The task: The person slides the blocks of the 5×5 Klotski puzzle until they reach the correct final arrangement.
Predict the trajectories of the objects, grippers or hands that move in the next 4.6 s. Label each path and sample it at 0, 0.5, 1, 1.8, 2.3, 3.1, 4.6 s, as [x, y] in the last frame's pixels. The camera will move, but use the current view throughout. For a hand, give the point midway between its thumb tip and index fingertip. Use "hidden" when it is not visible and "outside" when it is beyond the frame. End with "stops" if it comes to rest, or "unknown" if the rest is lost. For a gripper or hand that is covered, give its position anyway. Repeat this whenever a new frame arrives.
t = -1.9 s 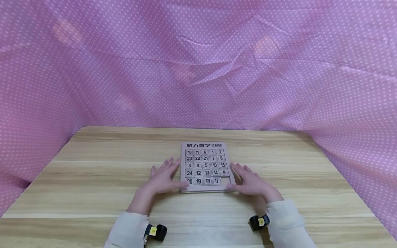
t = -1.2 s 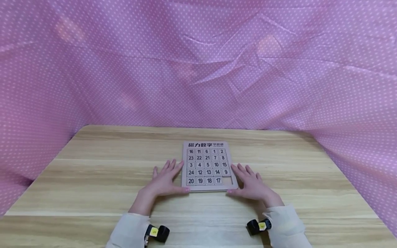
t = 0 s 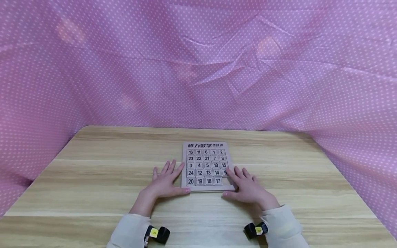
number 9 tile: [225, 172] [226, 178] [228, 181] hidden hidden hidden hidden
number 24 tile: [191, 173] [191, 173] [191, 173] hidden hidden [200, 174] [200, 174]
number 12 tile: [200, 173] [200, 173] [200, 173] [200, 173] hidden hidden [209, 173]
right hand: [222, 180] [223, 185] [224, 190] unknown

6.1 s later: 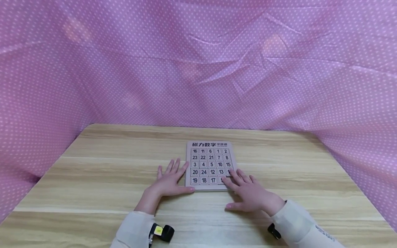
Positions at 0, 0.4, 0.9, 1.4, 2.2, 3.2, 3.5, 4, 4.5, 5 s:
number 24 tile: [203, 172] [203, 172] [203, 172] [203, 172] hidden [209, 171] [212, 172] stops
number 13 tile: [221, 172] [221, 172] [221, 172] [221, 172] hidden [226, 171] stops
number 20 tile: [195, 172] [195, 172] [195, 172] [195, 172] [195, 172] [200, 171] [201, 171] stops
number 19 tile: [195, 180] [195, 180] [195, 180] [195, 180] [195, 180] [195, 180] [195, 180] [193, 177] [194, 174] [194, 172]

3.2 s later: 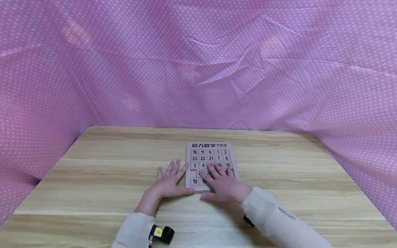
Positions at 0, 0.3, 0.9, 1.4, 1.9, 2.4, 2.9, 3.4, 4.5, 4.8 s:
number 9 tile: [223, 182] [223, 182] [223, 182] [223, 182] [223, 182] [223, 182] [223, 182] [218, 182] [214, 182] [214, 182]
number 14 tile: hidden hidden [231, 180] hidden hidden hidden hidden [226, 182] [222, 182] [222, 182]
number 18 tile: [204, 181] [204, 181] [204, 181] [204, 181] [204, 181] [204, 181] [204, 181] [199, 182] [195, 182] [195, 182]
number 17 tile: [214, 182] [214, 182] [214, 182] [214, 182] [214, 182] [214, 182] [214, 182] [208, 182] [204, 182] [204, 182]

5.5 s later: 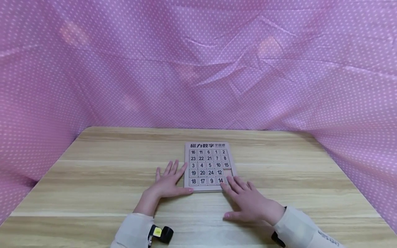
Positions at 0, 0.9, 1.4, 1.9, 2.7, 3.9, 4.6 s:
number 12 tile: [220, 173] [220, 173] [223, 173] [228, 173] [228, 173] [228, 173] hidden
number 20 tile: [202, 173] [202, 173] [207, 173] [211, 173] stops
number 19 tile: [194, 173] [194, 173] [198, 173] [203, 173] stops

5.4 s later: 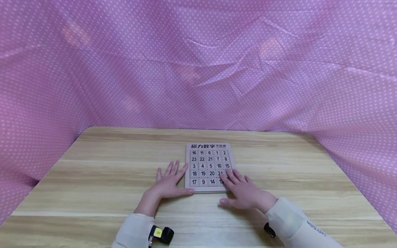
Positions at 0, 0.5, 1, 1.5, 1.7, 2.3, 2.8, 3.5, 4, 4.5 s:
number 24 tile: [220, 174] [220, 174] [220, 174] hidden hidden hidden hidden [231, 177] stops
number 18 tile: [194, 174] [194, 174] [194, 174] [194, 174] [194, 174] hidden hidden [204, 175] stops

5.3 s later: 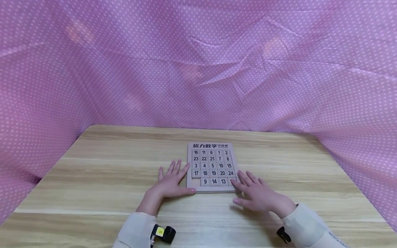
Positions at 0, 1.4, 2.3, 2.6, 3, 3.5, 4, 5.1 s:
number 12 tile: [233, 181] [224, 182] [224, 182] [224, 182] hidden hidden hidden hidden
number 15 tile: [230, 166] [229, 166] hidden hidden hidden [231, 174] stops
number 3 tile: [196, 166] [196, 166] [196, 166] [196, 166] [196, 166] [198, 166] [201, 167] [204, 166]
number 10 tile: [221, 166] [221, 166] [221, 166] [221, 166] [221, 166] [221, 166] [226, 167] [229, 166]
right hand: [229, 189] [220, 180] unknown

